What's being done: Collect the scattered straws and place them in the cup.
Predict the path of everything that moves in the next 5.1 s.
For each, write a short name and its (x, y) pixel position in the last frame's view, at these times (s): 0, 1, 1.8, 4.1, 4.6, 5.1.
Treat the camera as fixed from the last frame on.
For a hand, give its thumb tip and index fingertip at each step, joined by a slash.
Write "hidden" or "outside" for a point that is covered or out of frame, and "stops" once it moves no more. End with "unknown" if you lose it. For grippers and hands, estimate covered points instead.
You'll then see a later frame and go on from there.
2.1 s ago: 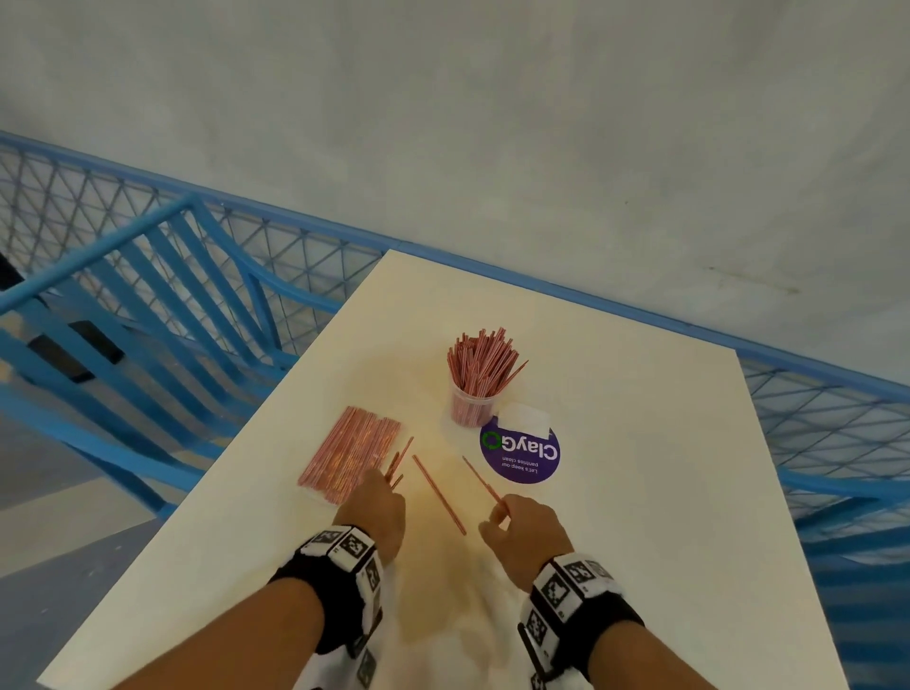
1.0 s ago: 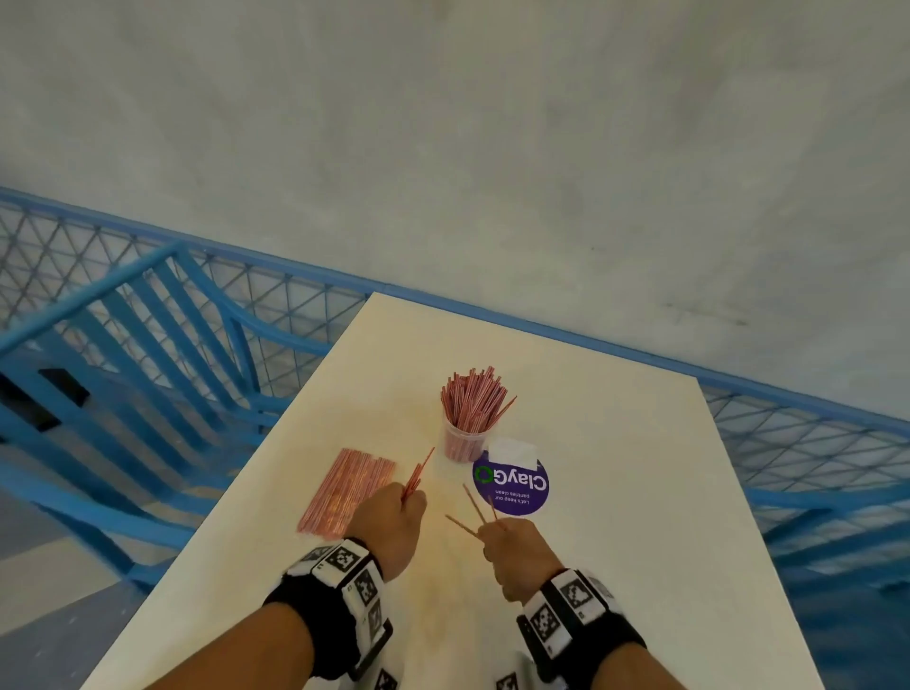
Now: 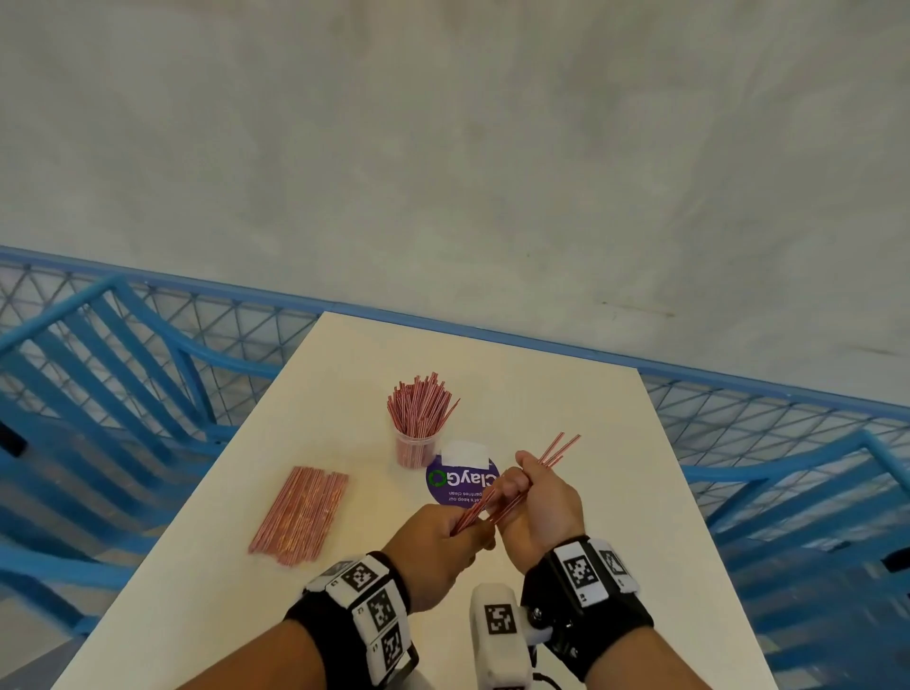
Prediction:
small bunch of red straws: (475, 512) (454, 460) (474, 446) (491, 391) (477, 373) (465, 403)
few red straws: (537, 469) (495, 451) hidden hidden hidden hidden
left hand: (489, 523)/(488, 555) (450, 472)/(465, 490) (470, 455)/(478, 467) (525, 355)/(504, 396) (506, 380)/(480, 410) (514, 449)/(511, 444)
right hand: (517, 462)/(516, 460) (481, 499)/(473, 512) (442, 507)/(438, 536) unknown

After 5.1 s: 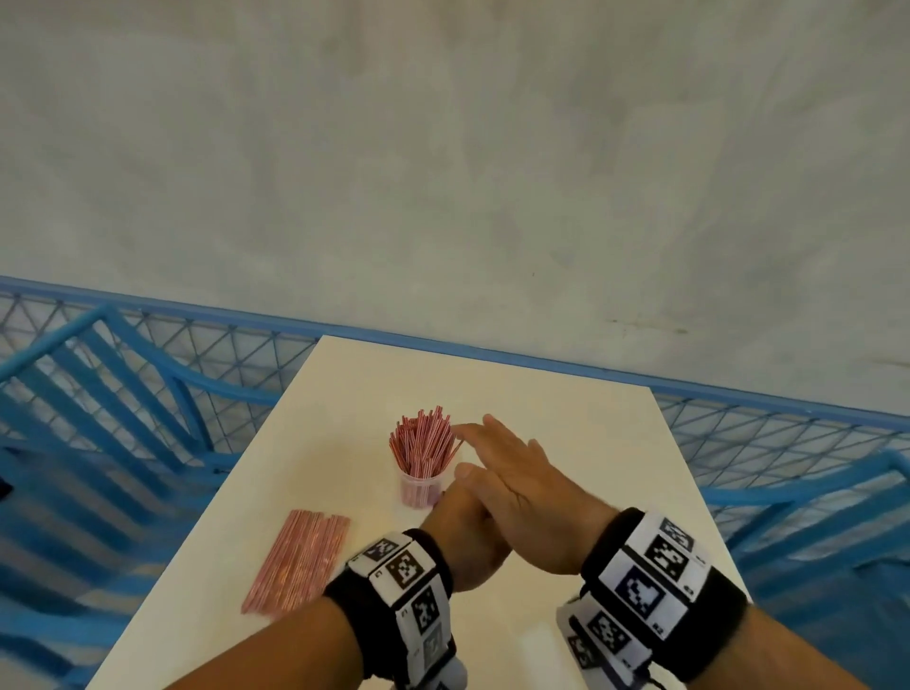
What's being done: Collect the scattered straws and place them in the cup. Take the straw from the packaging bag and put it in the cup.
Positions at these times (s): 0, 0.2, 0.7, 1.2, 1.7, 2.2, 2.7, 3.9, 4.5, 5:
small bunch of red straws: (475, 454) (470, 462) (418, 375) hidden hidden hidden hidden hidden hidden hidden
thick bundle of red straws: (297, 562) (297, 562) (297, 562) (297, 562) (297, 562) (289, 552) (288, 552) (371, 559) (427, 654) (436, 664)
clear plastic packaging bag: (297, 562) (297, 562) (297, 562) (297, 562) (297, 562) (289, 551) (287, 551) (366, 537) (414, 571) (423, 548)
left hand: (532, 506)/(527, 496) (493, 464)/(481, 505) (434, 358)/(445, 375) (450, 428)/(447, 390) (390, 413)/(385, 389) (294, 535)/(268, 533) (297, 555)/(271, 564) (348, 470)/(448, 498) (382, 487)/(496, 540) (379, 484)/(501, 523)
right hand: (467, 453)/(451, 418) (493, 417)/(478, 394) (522, 469)/(509, 453) (505, 466)/(495, 449) (463, 498)/(459, 490) (350, 569)/(379, 559) (327, 577)/(339, 570) (396, 577)/(379, 547) (486, 431)/(473, 426) (517, 404)/(529, 400)

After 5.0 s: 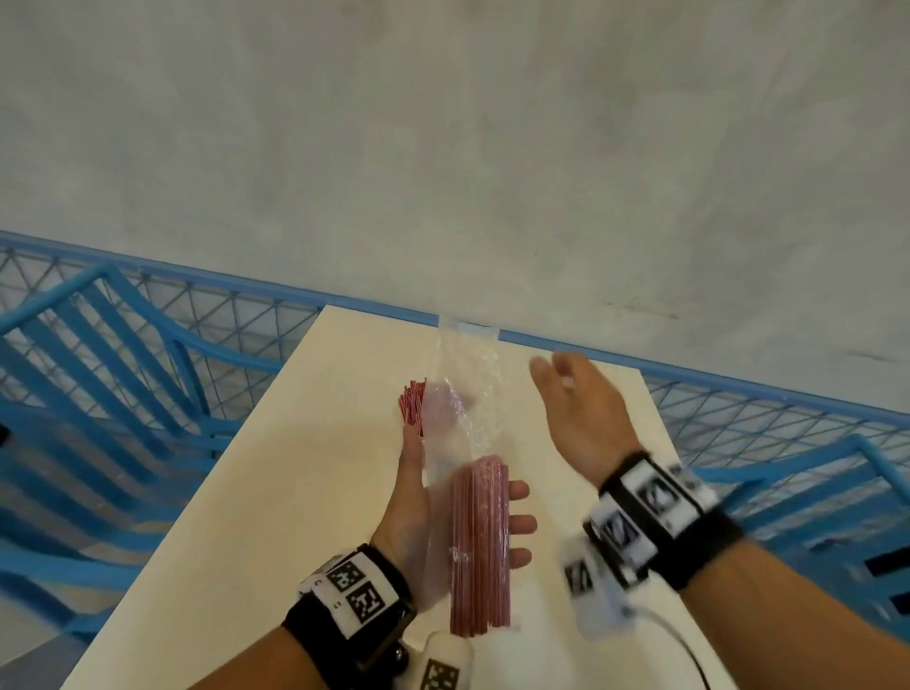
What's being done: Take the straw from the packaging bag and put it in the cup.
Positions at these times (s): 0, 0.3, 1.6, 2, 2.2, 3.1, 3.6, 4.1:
thick bundle of red straws: (481, 546) (517, 501) (577, 451) (457, 433) (444, 448) (459, 496) (438, 514) (403, 494)
clear plastic packaging bag: (469, 455) (494, 429) (538, 477) (470, 440) (461, 432) (482, 483) (507, 508) (525, 574)
left hand: (406, 425)/(512, 468) (469, 402)/(524, 422) (433, 453)/(454, 478) (447, 459)/(486, 471) (426, 448)/(468, 457) (443, 451)/(471, 454) (404, 479)/(411, 507) (354, 464)/(360, 493)
right hand: (533, 360)/(541, 360) (548, 510)/(497, 564) (585, 422)/(613, 437) (438, 330)/(479, 341) (417, 309)/(458, 324) (526, 394)/(537, 303) (549, 479)/(525, 472) (522, 593)/(519, 551)

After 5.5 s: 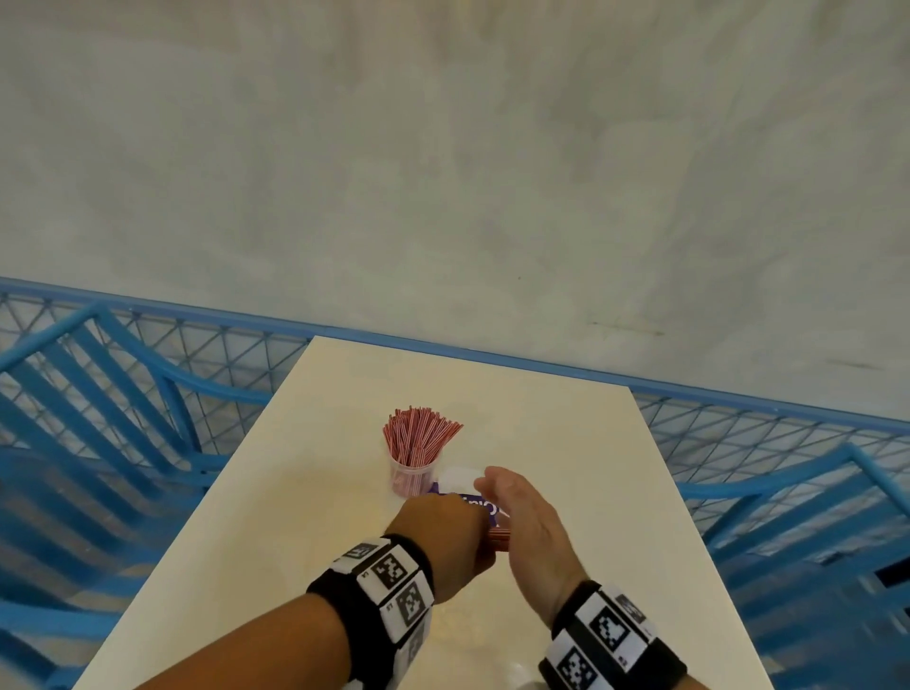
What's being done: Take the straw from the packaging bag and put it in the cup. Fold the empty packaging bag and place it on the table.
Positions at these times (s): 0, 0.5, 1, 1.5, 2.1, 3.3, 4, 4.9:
thick bundle of red straws: (496, 535) (486, 468) (531, 477) (542, 504) (484, 480) hidden hidden hidden
clear plastic packaging bag: hidden (485, 574) (485, 574) (485, 574) (485, 574) (485, 574) (511, 605) (358, 607)
left hand: (494, 535)/(483, 522) (512, 479)/(484, 504) (575, 460)/(555, 491) (565, 526)/(528, 538) (512, 489)/(486, 515) (452, 427)/(448, 398) (481, 578)/(478, 560) (339, 670)/(369, 611)
right hand: (499, 476)/(476, 474) (538, 484)/(520, 487) (488, 567)/(489, 571) (568, 436)/(536, 432) (534, 458)/(516, 432) (505, 624)/(524, 578) (569, 636)/(584, 613) (407, 518)/(410, 510)

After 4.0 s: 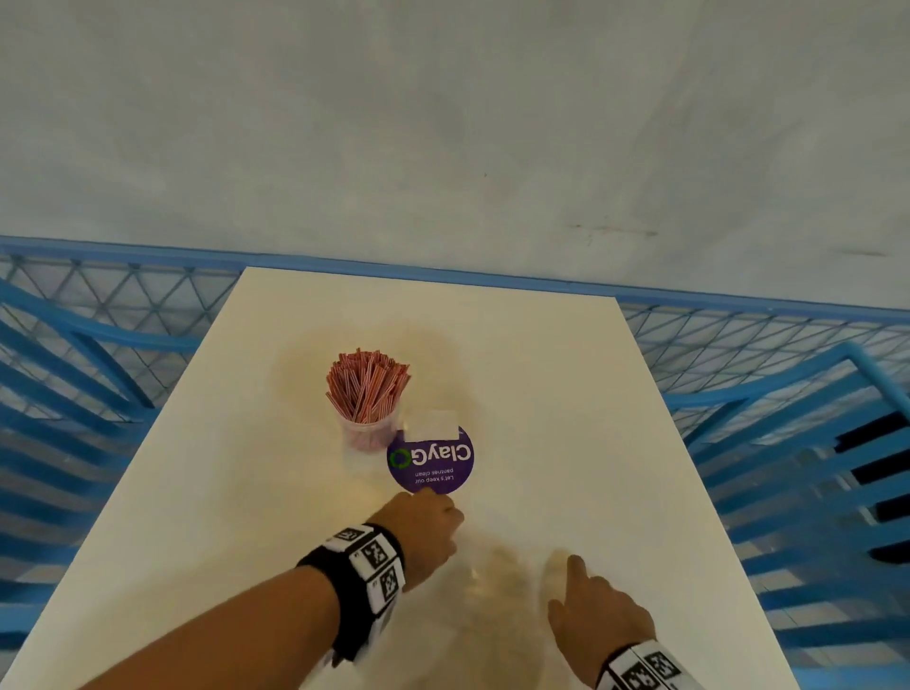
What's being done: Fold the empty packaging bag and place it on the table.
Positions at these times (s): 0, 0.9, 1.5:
clear plastic packaging bag: (483, 583) (281, 635) (185, 671)
left hand: (453, 538)/(451, 514) (290, 669)/(323, 595) (197, 685)/(199, 637)
right hand: (553, 590)/(569, 558) (356, 492)/(361, 479) (246, 586)/(255, 525)

